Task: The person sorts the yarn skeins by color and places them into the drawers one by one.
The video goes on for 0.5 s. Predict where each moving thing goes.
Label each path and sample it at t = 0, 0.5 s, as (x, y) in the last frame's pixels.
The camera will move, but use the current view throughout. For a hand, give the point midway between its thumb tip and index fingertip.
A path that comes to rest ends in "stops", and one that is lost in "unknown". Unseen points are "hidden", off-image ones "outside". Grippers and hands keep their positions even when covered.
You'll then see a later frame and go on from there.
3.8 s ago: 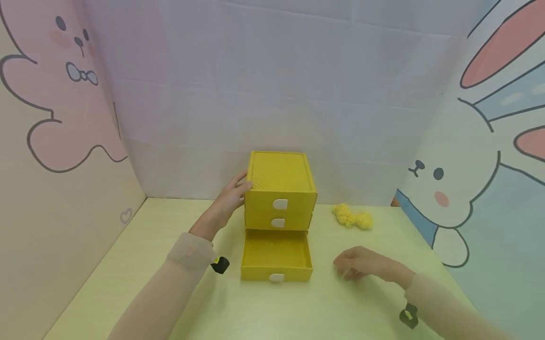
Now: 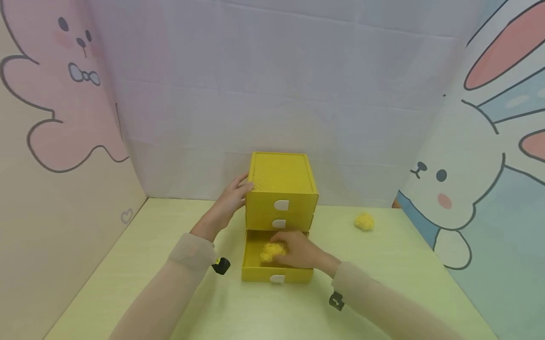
long yellow yarn skein: (273, 251) (261, 252)
right hand: (271, 252) (258, 252)

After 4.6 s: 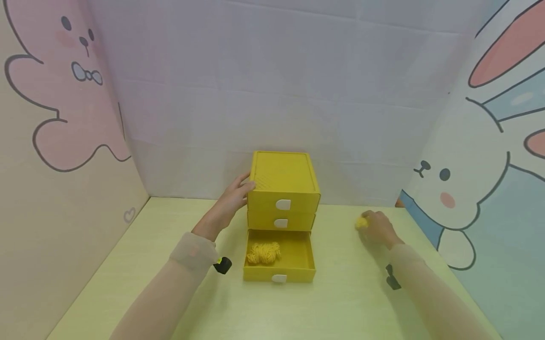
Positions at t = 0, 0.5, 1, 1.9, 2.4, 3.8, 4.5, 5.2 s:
round yellow yarn skein: (363, 222) (351, 225) (330, 233) (294, 250) stops
right hand: (360, 223) (347, 226) (325, 234) (291, 247) (285, 251) (316, 249) (319, 278) (294, 288)

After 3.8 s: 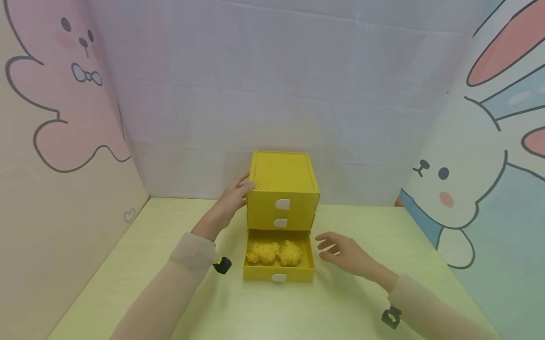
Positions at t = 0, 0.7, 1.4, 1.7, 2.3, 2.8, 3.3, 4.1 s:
yellow drawer with white handle: (279, 263) (279, 263) (279, 263) (279, 263) (278, 261) (279, 256) (280, 245) (279, 236)
right hand: (316, 248) (318, 277) (293, 287) (282, 283) (275, 277) (276, 271) (278, 256) (276, 242)

